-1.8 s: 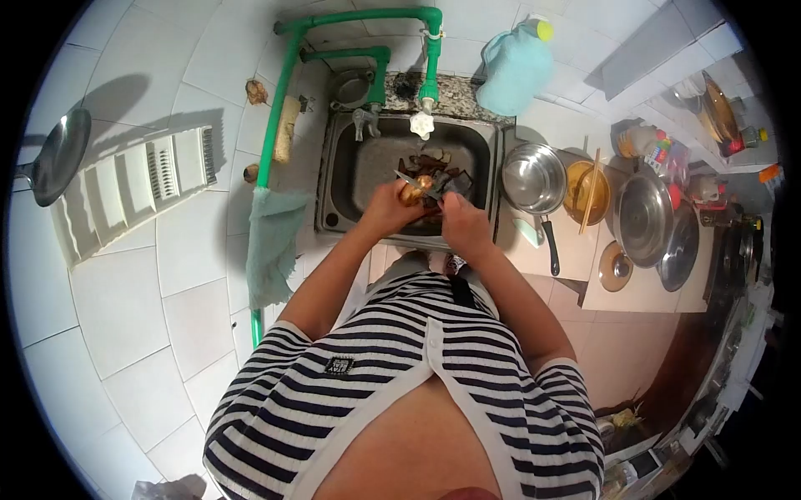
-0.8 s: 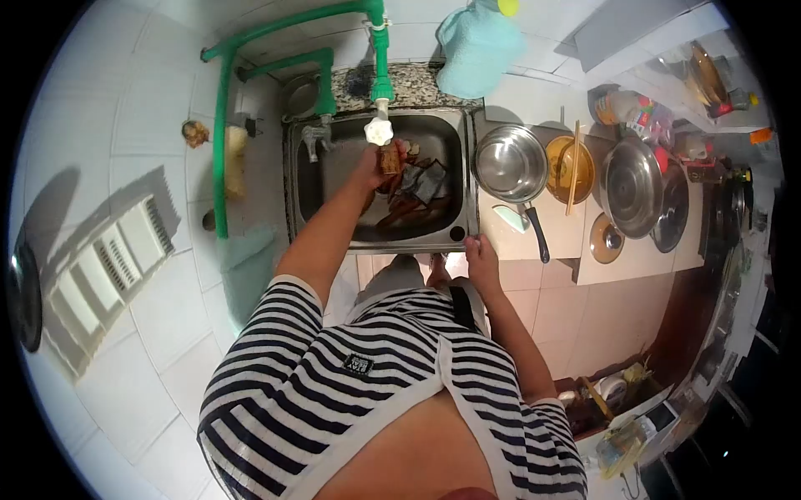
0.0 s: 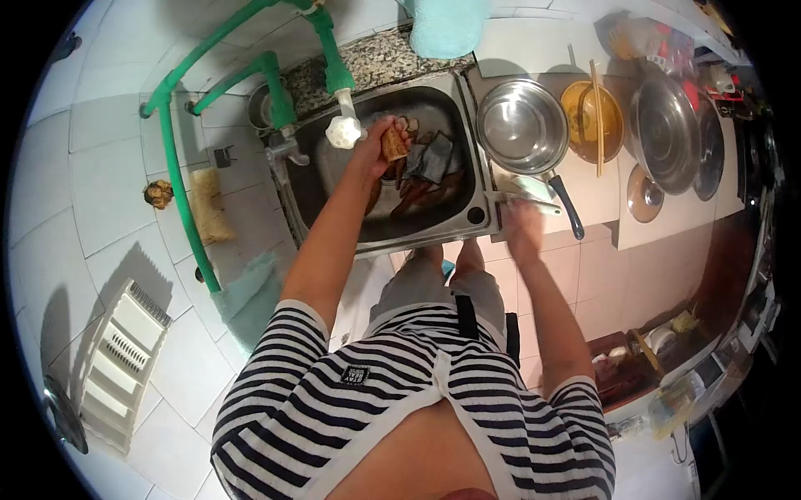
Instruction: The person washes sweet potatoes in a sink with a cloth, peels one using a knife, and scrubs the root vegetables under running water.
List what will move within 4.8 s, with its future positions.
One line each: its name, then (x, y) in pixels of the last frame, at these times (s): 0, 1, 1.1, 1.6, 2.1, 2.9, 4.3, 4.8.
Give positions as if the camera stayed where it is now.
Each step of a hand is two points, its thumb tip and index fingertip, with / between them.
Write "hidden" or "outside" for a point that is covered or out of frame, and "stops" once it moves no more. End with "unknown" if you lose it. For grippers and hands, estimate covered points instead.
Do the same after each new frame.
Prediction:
short cut sweet potato: (393, 144) (383, 132) (388, 131) (456, 138) (512, 147) stops
stubby mottled sweet potato: hidden hidden hidden hidden hidden (403, 164) (377, 147) (378, 144)
grey scrubbing cloth: (431, 159) (431, 159) (431, 159) (431, 159) (423, 154) (418, 142) (423, 142) (388, 120)
left hand: (386, 116)/(396, 128) (378, 100)/(393, 113) (379, 105)/(394, 118) (391, 172)/(386, 167) (388, 161)/(382, 161) (387, 151)/(399, 151) (363, 133)/(376, 131) (356, 135)/(372, 139)
right hand: (495, 207)/(498, 197) (388, 133)/(390, 127) (404, 127)/(399, 134) (510, 128)/(515, 111) (431, 157)/(430, 151) (411, 153)/(405, 156) (426, 150)/(428, 140) (392, 110)/(394, 115)

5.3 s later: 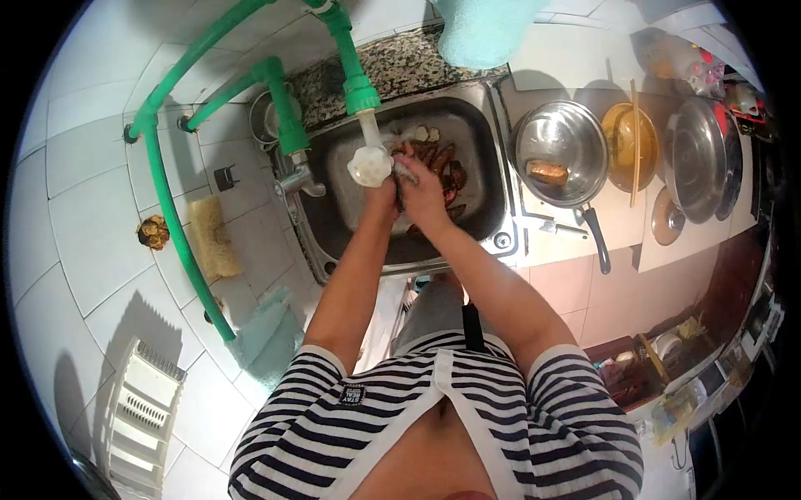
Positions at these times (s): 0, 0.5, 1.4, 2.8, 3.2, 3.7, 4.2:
stubby mottled sweet potato: (399, 152) (400, 167) (392, 150) (401, 170) (411, 185) (396, 173) (398, 159)
grey scrubbing cloth: (404, 169) (412, 139) (400, 170) (417, 159) (419, 142) (412, 146) (403, 184)
right hand: (401, 172)/(400, 153) (406, 151)/(414, 137) (393, 170)/(401, 165) (408, 160)/(423, 160) (411, 142)/(425, 144) (400, 152)/(414, 155) (397, 179)/(409, 176)

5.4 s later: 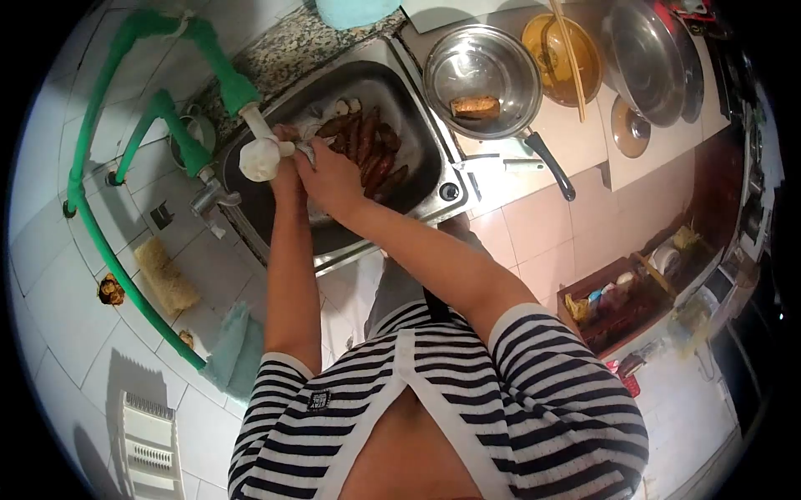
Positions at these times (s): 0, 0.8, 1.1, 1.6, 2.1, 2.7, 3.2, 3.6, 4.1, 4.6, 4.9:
grey scrubbing cloth: (304, 151) (336, 117) (321, 112) (321, 121) (325, 118) (328, 104) (325, 103) (328, 99) (320, 112) (325, 128) (331, 112)
left hand: (279, 132)/(291, 129) (288, 140)/(292, 132) (298, 139)/(314, 146) (295, 136)/(318, 144) (292, 132)/(322, 140) (291, 140)/(310, 149) (293, 143)/(321, 150) (298, 139)/(326, 156) (297, 133)/(321, 146) (302, 136)/(324, 144) (299, 132)/(323, 136)
right hand: (300, 150)/(315, 147) (330, 113)/(331, 106) (328, 105)/(332, 105) (325, 124)/(326, 108) (327, 113)/(326, 103) (330, 89)/(326, 103) (321, 91)/(326, 98) (313, 104)/(323, 96) (312, 105)/(320, 100) (324, 114)/(313, 116) (326, 109)/(324, 96)

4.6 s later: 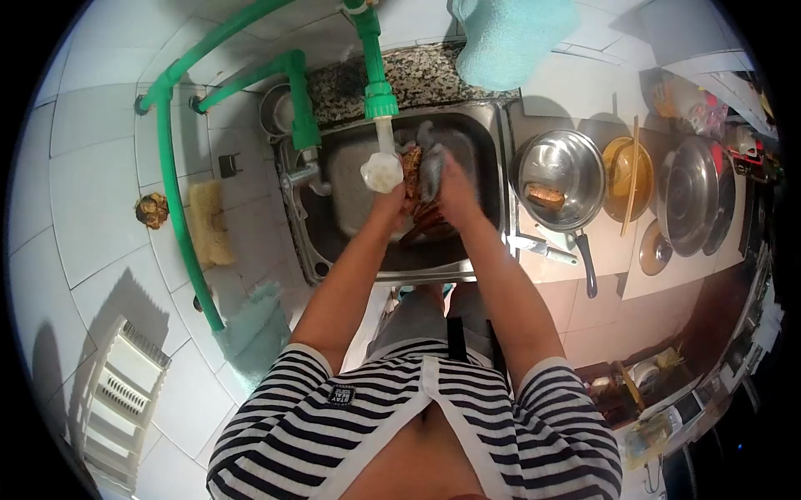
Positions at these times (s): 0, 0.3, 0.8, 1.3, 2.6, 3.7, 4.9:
grey scrubbing cloth: (429, 165) (433, 152) (448, 139) (435, 163) (444, 153) (428, 161) (436, 192)
left hand: (401, 160)/(415, 176) (403, 157)/(418, 169) (409, 166)/(420, 183) (430, 174)/(414, 158) (407, 167)/(410, 168) (410, 182)/(411, 178) (422, 164)/(421, 159)
right hand: (435, 154)/(422, 150) (432, 148)/(432, 135) (457, 126)/(457, 128) (434, 162)/(427, 162) (462, 142)/(448, 155) (422, 155)/(425, 153) (436, 177)/(441, 173)

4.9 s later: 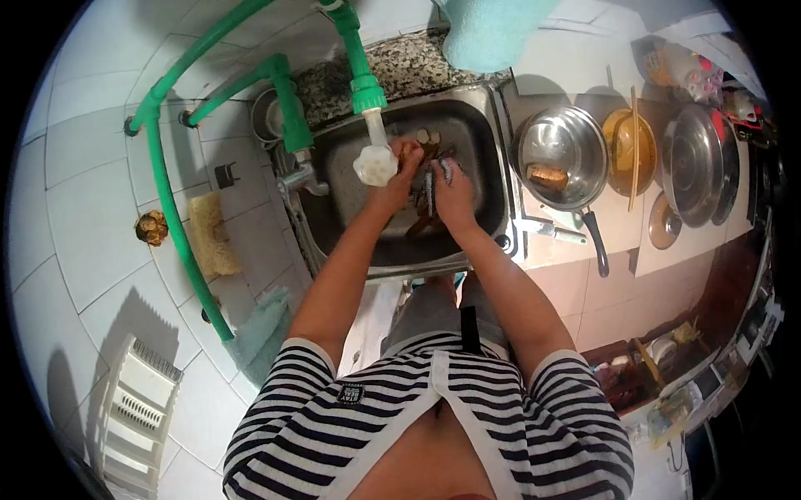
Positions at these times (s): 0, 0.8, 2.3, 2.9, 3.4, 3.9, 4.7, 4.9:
stubby mottled sweet potato: (405, 152) (478, 129) (564, 149) stops
long tapered sweet potato: hidden hidden (409, 187) (393, 202) (390, 198) (391, 198) (406, 191) (406, 193)
grey scrubbing cloth: (436, 181) (446, 215) (430, 138) (408, 176) (410, 170) (414, 176) (413, 152) (427, 156)
left hand: (418, 154)/(416, 149) (472, 127)/(476, 138) (394, 189)/(402, 197) (378, 185)/(401, 207) (387, 181)/(393, 202) (396, 188)/(390, 197) (395, 198)/(397, 211) (393, 203)/(388, 215)
right hand: (434, 166)/(438, 161) (441, 203)/(447, 194) (404, 144)/(408, 146) (392, 175)/(395, 177) (391, 168)/(400, 167) (395, 166)/(398, 171) (413, 141)/(409, 147) (412, 152)/(407, 157)

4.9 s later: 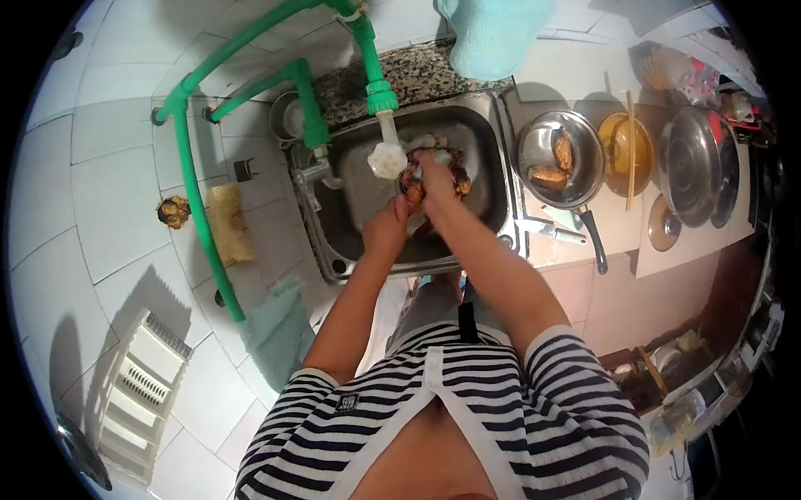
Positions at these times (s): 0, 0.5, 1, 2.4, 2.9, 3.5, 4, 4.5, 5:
long tapered sweet potato: (414, 191) (421, 193) (431, 166) (419, 161) (413, 189) (414, 185) (426, 199) (421, 184) (418, 182)
grey scrubbing cloth: (434, 157) (463, 137) (446, 164) (422, 173) (426, 146) (421, 137) (432, 161) (431, 174) (438, 197)
left hand: (402, 200)/(397, 212) (400, 213)/(395, 215) (359, 145)/(388, 149) (421, 208)/(413, 203) (421, 214)/(419, 213) (426, 212)/(430, 210) (405, 165)/(410, 165) (413, 149)/(409, 144) (364, 128)/(387, 143)
right hand: (420, 153)/(416, 158) (453, 128)/(447, 141) (431, 172)/(439, 156) (407, 175)/(425, 164) (418, 146)/(413, 151) (421, 134)/(414, 143) (417, 157)/(421, 158) (422, 170)/(427, 166) (427, 203)/(430, 195)

